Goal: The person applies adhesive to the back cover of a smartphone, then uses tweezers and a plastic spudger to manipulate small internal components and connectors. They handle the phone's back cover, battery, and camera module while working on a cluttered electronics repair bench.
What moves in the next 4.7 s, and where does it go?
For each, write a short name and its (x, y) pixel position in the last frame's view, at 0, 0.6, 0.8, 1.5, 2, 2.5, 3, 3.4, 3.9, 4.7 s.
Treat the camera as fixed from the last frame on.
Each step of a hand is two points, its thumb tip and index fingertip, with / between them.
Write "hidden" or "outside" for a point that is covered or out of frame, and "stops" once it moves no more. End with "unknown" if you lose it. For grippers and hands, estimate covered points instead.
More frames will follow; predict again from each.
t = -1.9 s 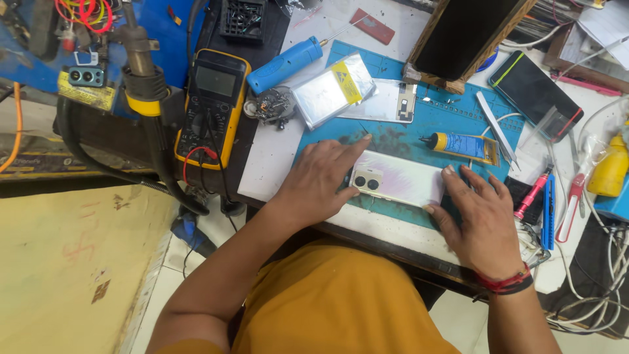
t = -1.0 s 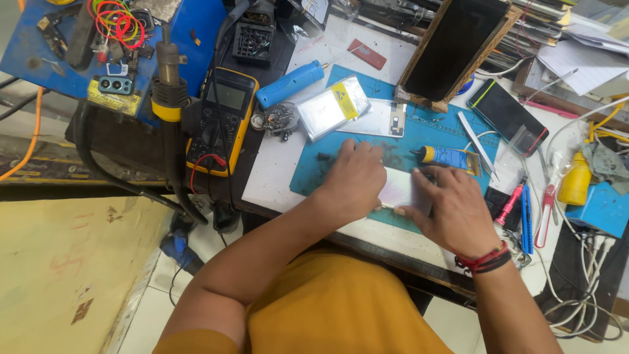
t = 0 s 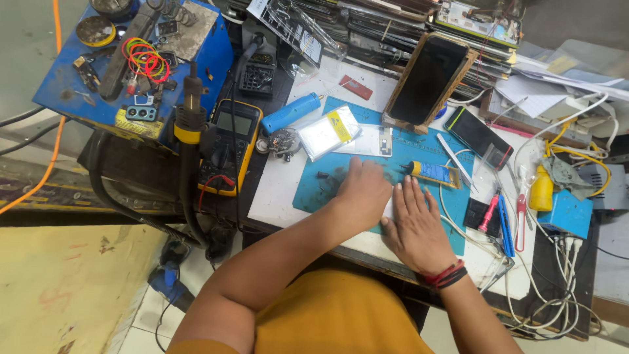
white Vivo smartphone: (389, 206) (385, 197) (386, 198) (385, 200) (380, 201) (381, 200) (382, 181) (391, 179) stops
small black phone component with silver patches: hidden hidden hidden hidden (377, 194) (363, 201) (344, 205) (357, 203) stops
blue-handled pry tool: (505, 226) (505, 226) (505, 226) (505, 226) (505, 226) (505, 226) (505, 226) (509, 200) (539, 206) hidden
red precision screwdriver: (489, 211) (489, 211) (489, 211) (489, 211) (489, 211) (489, 211) (489, 211) (489, 211) (516, 218) (494, 206)
left hand: (379, 211)/(375, 194) (109, 28)/(113, 21) (166, 28)/(150, 21) (155, 30)/(156, 36) (367, 186)/(367, 194) (352, 192)/(355, 197) (335, 201)/(336, 197) (347, 203)/(349, 192) (353, 219)/(354, 194) (355, 215)/(352, 196)
right hand: (386, 220)/(400, 184) (376, 220)/(401, 180) (377, 221)/(403, 181) (377, 222)/(404, 182) (371, 225)/(397, 182) (380, 217)/(394, 184) (409, 196)/(417, 179) (507, 210)/(518, 204) (539, 219)/(545, 202) (444, 205)/(441, 200)

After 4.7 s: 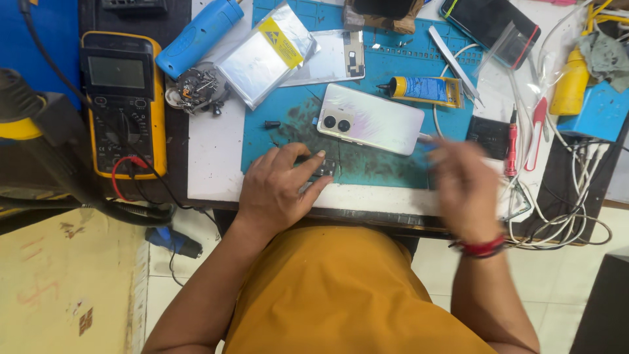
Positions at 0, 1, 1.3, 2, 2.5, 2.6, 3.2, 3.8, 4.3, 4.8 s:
small black phone component with silver patches: (325, 169) (330, 166) (331, 167) (331, 166) (331, 166) (331, 166) (330, 166) (331, 168) (325, 170) (348, 185)
blue-handled pry tool: hidden (435, 174) (435, 176) (429, 191) (429, 189) (431, 188) (427, 190) (418, 199) hidden hidden
left hand: (327, 182)/(320, 156) (333, 181)/(321, 161) (333, 182)/(322, 162) (333, 183)/(322, 165) (334, 183)/(322, 164) (334, 182)/(322, 163) (333, 183)/(323, 164) (333, 184)/(323, 168) (326, 177)/(317, 174) (338, 193)/(332, 190)
right hand: (442, 153)/(437, 147) (347, 173)/(346, 166) (348, 171)/(347, 168) (348, 175)/(349, 161) (346, 174)/(346, 166) (347, 173)/(346, 167) (345, 178)/(344, 167) (348, 177)/(344, 167) (374, 168)/(373, 158) (380, 192)/(379, 184)

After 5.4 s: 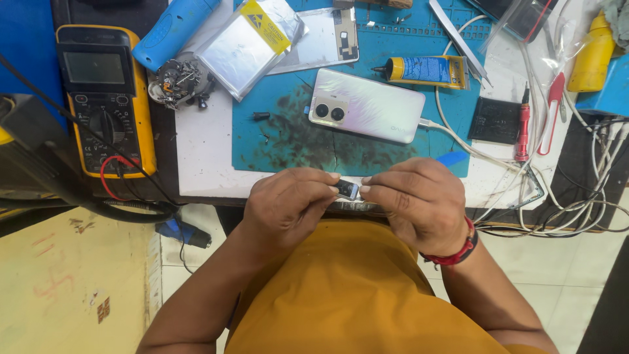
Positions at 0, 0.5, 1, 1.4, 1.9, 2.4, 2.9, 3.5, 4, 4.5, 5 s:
small black phone component with silver patches: (346, 188) (344, 185) (337, 182) (344, 179) (356, 176) (354, 171) (362, 180) (354, 218) (344, 160) (345, 156) (343, 154)
blue-handled pry tool: (449, 159) (435, 175) (420, 182) (410, 187) (413, 185) (405, 187) (400, 201) (429, 202) (456, 203) (444, 200) (442, 201)
left hand: (332, 195)/(329, 192) (332, 193)/(327, 191) (328, 189)/(320, 188) (341, 189)/(333, 178) (360, 197)/(351, 186) (355, 185)/(358, 154) (360, 189)/(359, 172) (348, 225)/(358, 213) (345, 174)/(344, 146) (344, 171)/(335, 155) (343, 172)/(336, 158)
right hand: (378, 194)/(367, 188) (377, 187)/(363, 179) (381, 172)/(384, 165) (375, 181)/(381, 169) (377, 184)/(385, 165) (372, 178)/(402, 171) (405, 174)/(386, 147) (382, 216)/(383, 206) (381, 173)/(378, 165) (365, 164)/(363, 152) (362, 168)/(357, 151)

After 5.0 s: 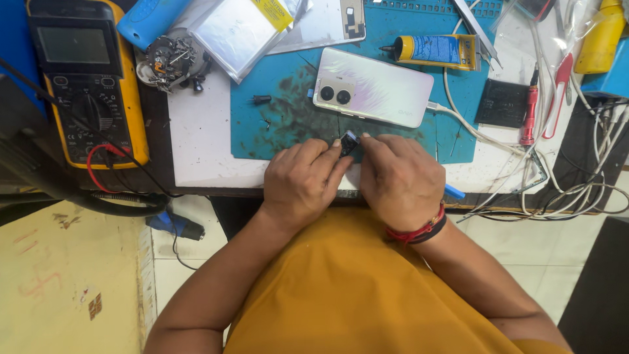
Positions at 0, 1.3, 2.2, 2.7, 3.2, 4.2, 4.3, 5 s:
small black phone component with silver patches: (348, 143) (350, 144) (348, 130) (350, 134) (346, 136) (366, 169) stops
blue-handled pry tool: (452, 191) (466, 182) (457, 144) (541, 101) (542, 95) (544, 82) stops
silver metal tweezers: (477, 28) (477, 28) (477, 28) (477, 28) (489, 22) (449, 161) (448, 159) (443, 161)
left hand: (348, 161)/(340, 147) (349, 162)/(344, 136) (342, 136)/(339, 128) (343, 143)/(347, 126) (349, 150)/(348, 123) (359, 170)/(359, 165) (358, 171)/(361, 166) (355, 171)/(353, 164)
right hand: (368, 157)/(363, 139) (377, 150)/(379, 142) (436, 136)/(438, 121) (523, 102)/(537, 81) (495, 53)/(497, 33) (408, 173)/(414, 162) (407, 172)/(414, 160) (396, 173)/(406, 165)

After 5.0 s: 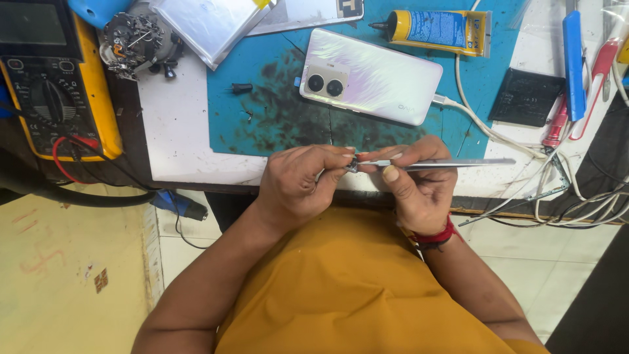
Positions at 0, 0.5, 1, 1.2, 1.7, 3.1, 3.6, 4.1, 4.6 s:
small black phone component with silver patches: (351, 164) (352, 161) (350, 162) (348, 159) (359, 151) (355, 142) (353, 139) (354, 143) (354, 145)
silver metal tweezers: (435, 163) (435, 155) (433, 156) (432, 156) (437, 160) (437, 148) (446, 146) (446, 151) (443, 154)
left hand: (344, 166)/(341, 159) (346, 164)/(342, 158) (352, 165)/(346, 164) (356, 163)/(348, 165) (361, 154)/(356, 157) (348, 148)/(349, 134) (359, 150)/(352, 129) (359, 154)/(357, 148) (362, 152)/(360, 152)
right hand: (388, 170)/(401, 160) (396, 161)/(403, 153) (398, 160)/(404, 151) (395, 160)/(403, 150) (395, 151)/(409, 140) (407, 141)/(400, 131) (404, 139)/(407, 128) (410, 144)/(410, 134) (408, 144)/(407, 132)

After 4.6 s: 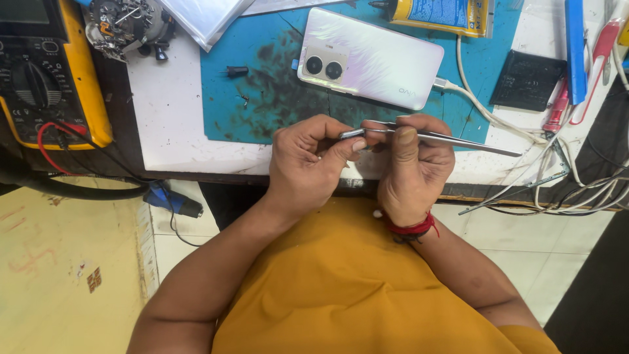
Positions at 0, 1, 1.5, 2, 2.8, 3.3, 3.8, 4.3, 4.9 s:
small black phone component with silver patches: (351, 134) (347, 142) (352, 152) (357, 159) (361, 145) (355, 151) (360, 136) (357, 136) (326, 104)
silver metal tweezers: (442, 138) (439, 136) (439, 143) (440, 150) (439, 187) (440, 184) (469, 159) (392, 157) (441, 197)
left hand: (359, 141)/(357, 140) (356, 145)/(354, 144) (353, 153)/(356, 148) (347, 162)/(356, 154) (363, 161)/(362, 121) (360, 158)/(371, 128) (356, 148)/(361, 113) (351, 148)/(350, 93) (330, 113)/(332, 80)
right hand: (406, 132)/(404, 120) (404, 133)/(400, 122) (411, 146)/(403, 134) (395, 158)/(399, 145) (376, 167)/(386, 158) (389, 166)/(401, 156) (455, 142)/(425, 127) (366, 145)/(386, 130) (389, 169)/(421, 174)

